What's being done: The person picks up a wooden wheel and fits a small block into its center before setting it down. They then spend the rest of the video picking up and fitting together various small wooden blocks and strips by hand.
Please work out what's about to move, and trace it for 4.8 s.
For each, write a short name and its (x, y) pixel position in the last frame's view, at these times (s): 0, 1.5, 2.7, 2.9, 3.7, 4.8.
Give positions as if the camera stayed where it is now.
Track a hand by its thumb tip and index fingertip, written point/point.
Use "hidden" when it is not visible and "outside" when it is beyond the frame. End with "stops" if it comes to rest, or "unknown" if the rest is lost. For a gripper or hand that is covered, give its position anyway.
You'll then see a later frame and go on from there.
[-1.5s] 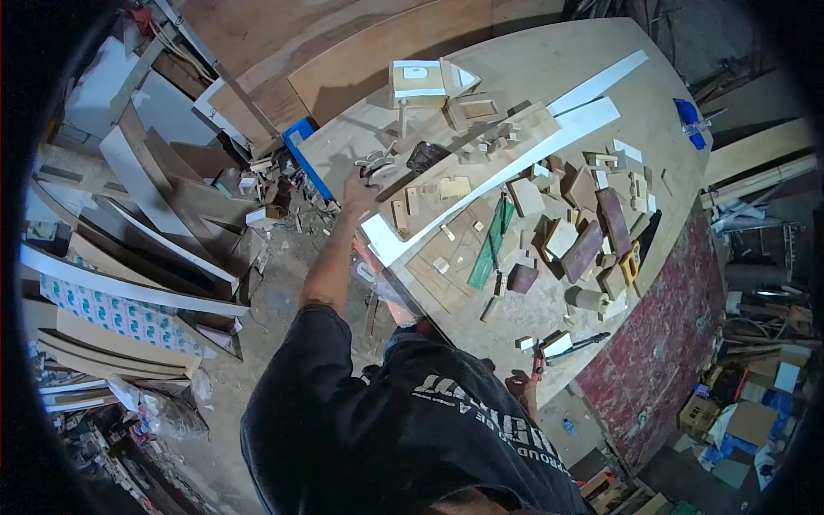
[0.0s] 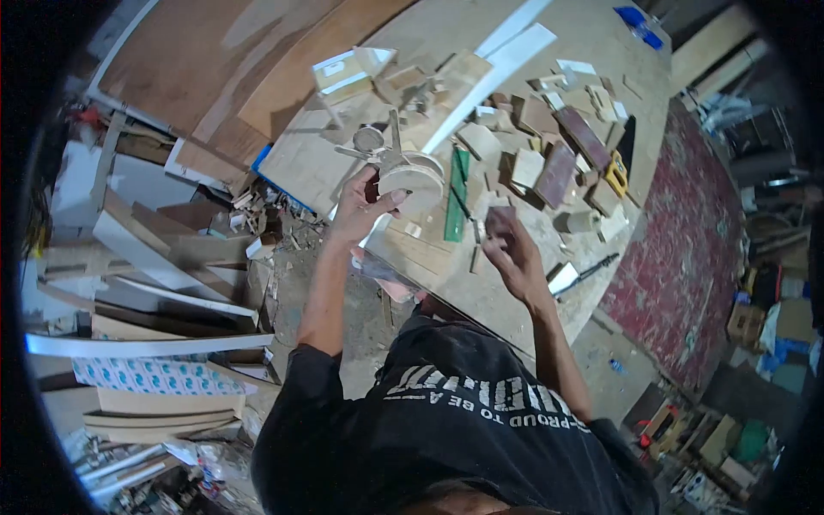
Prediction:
wooden wheel assembly: (406, 175) (605, 252) (595, 247) (598, 249) (597, 247) (572, 252)
left hand: (405, 195)/(400, 170) (588, 254)/(588, 223) (591, 272)/(581, 240) (587, 271)/(582, 244) (595, 274)/(587, 245) (567, 283)/(564, 231)
right hand: (486, 246)/(493, 216) (609, 276)/(627, 259) (591, 280)/(613, 263) (593, 284)/(613, 268) (589, 277)/(602, 271) (576, 263)/(563, 264)

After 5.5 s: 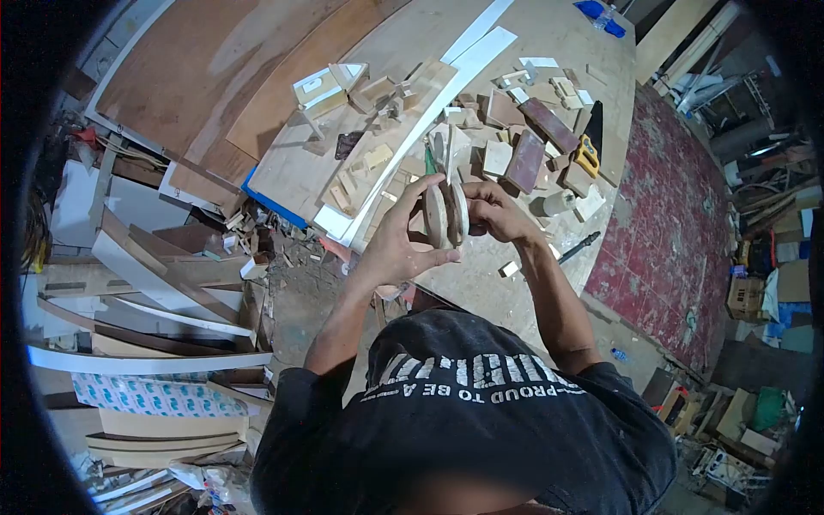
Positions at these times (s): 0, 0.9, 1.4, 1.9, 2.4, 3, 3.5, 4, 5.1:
wooden wheel assembly: (445, 209) (432, 195) (426, 166) (289, 189) (306, 167) stops
left hand: (459, 257)/(439, 179) (450, 245)/(421, 168) (434, 192)/(411, 142) (307, 189)/(294, 183) (318, 178)/(307, 167) (309, 191)/(290, 182) (412, 269)/(414, 257) (483, 295)/(479, 278) (492, 278)/(483, 265)
right hand: (462, 209)/(464, 219) (453, 229)/(443, 164) (459, 176)/(440, 144) (427, 211)/(423, 198) (467, 251)/(469, 244) (471, 274)/(475, 264) (490, 290)/(484, 290) (544, 306)/(542, 301) (569, 223)/(587, 205)

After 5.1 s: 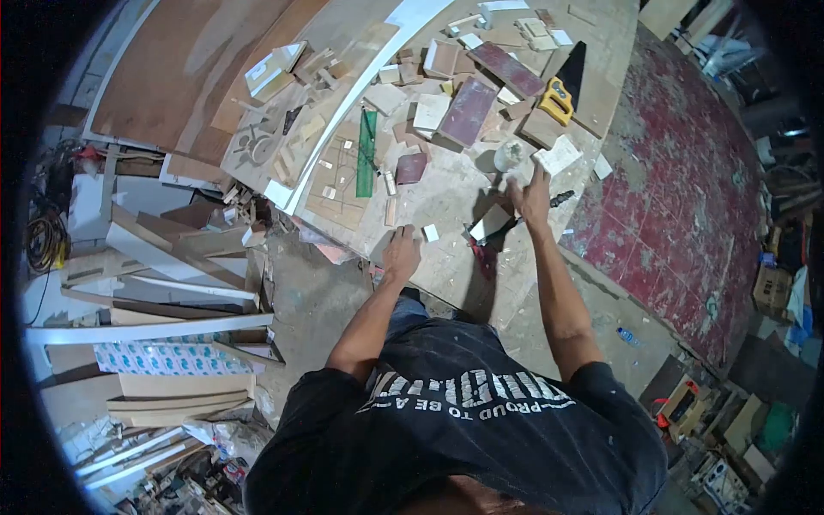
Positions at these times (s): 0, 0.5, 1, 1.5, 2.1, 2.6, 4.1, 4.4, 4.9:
glue bottle in pale cup: (510, 157) (466, 171) stops
green ruler: (367, 153) (367, 153) (366, 141) (353, 143) (349, 147) stops
left hand: (421, 243)/(412, 228) (373, 262)/(372, 259) (371, 170)/(366, 171) (360, 156)/(342, 154) (315, 110)/(305, 105) (320, 104)/(310, 86) (339, 66)/(327, 44) (341, 60)/(337, 42) (342, 53)/(338, 33)
right hand: (514, 179)/(537, 156) (457, 176)/(471, 151) (476, 254)/(504, 238) (479, 325)/(494, 318) (484, 322)/(496, 321) (494, 317)/(500, 319) (488, 308)/(496, 310) (481, 325)/(487, 326) (490, 312)/(495, 315)

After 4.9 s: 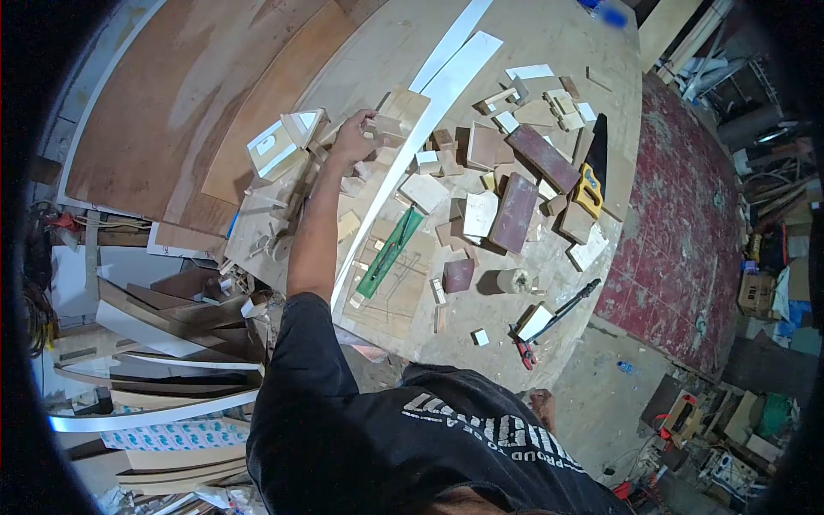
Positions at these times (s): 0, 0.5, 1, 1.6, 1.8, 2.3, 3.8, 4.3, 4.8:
left hand: (383, 142)/(377, 114) (376, 147)/(380, 119) (384, 154)/(382, 123) (387, 299)/(391, 295) (396, 339)/(401, 338) (310, 286)/(305, 281) (381, 246)/(382, 242) (405, 321)/(407, 322) (382, 382)/(382, 374)
right hand: (530, 393)/(532, 393) (529, 398)/(531, 399) (527, 398)/(529, 398) (530, 395)/(532, 396) (533, 391)/(534, 390) (532, 401)/(534, 398) (516, 419)/(517, 421) (517, 369)/(518, 363) (440, 337)/(433, 325)

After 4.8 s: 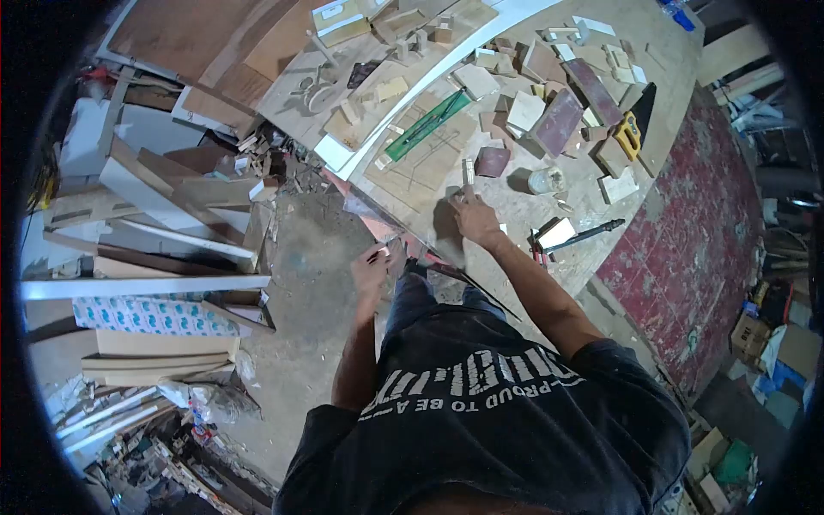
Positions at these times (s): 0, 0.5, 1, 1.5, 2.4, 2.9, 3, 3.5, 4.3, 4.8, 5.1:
left hand: (386, 252)/(388, 245) (362, 213)/(361, 204) (337, 202)/(338, 199) (421, 175)/(420, 177) (437, 163)/(437, 164) (497, 264)/(486, 228) (496, 266)/(487, 228) (497, 265)/(484, 228) (511, 212)/(453, 200) (517, 216)/(452, 200) (518, 215)/(452, 200)
right hand: (461, 215)/(457, 202) (453, 161)/(453, 142) (408, 157)/(402, 135) (476, 271)/(481, 264) (585, 281)/(589, 272) (589, 233)/(595, 216) (590, 232)/(598, 214) (597, 280)/(603, 270) (626, 224)/(626, 219) (599, 119)/(612, 94) (601, 106)/(610, 86)

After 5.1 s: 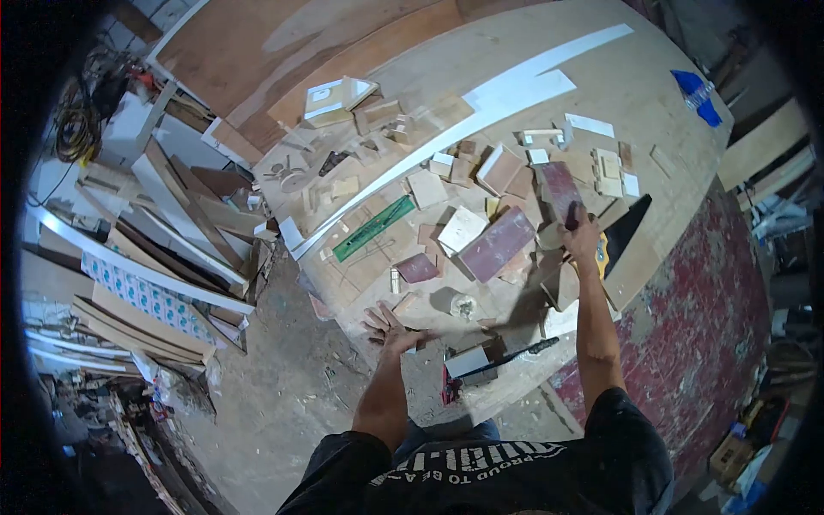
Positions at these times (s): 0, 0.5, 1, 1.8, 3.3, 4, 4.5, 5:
narrow maroon sanding block: (560, 193) (588, 186) stops
small wooden box piece with white edge: (500, 169) (500, 169) (500, 169) (500, 169) (475, 165) (488, 172) (508, 205) (456, 361)
left hand: (434, 333)/(376, 303) (428, 337)/(377, 305) (430, 334)/(377, 304) (425, 337)/(376, 307) (426, 335)/(378, 305) (428, 333)/(377, 304) (421, 334)/(378, 303) (412, 356)/(401, 319)
right hand: (560, 227)/(578, 203) (568, 197)/(590, 181) (504, 202)/(520, 172) (525, 182)/(550, 174) (456, 185)/(465, 148) (495, 176)/(493, 163) (525, 216)/(522, 200) (457, 396)/(450, 388)

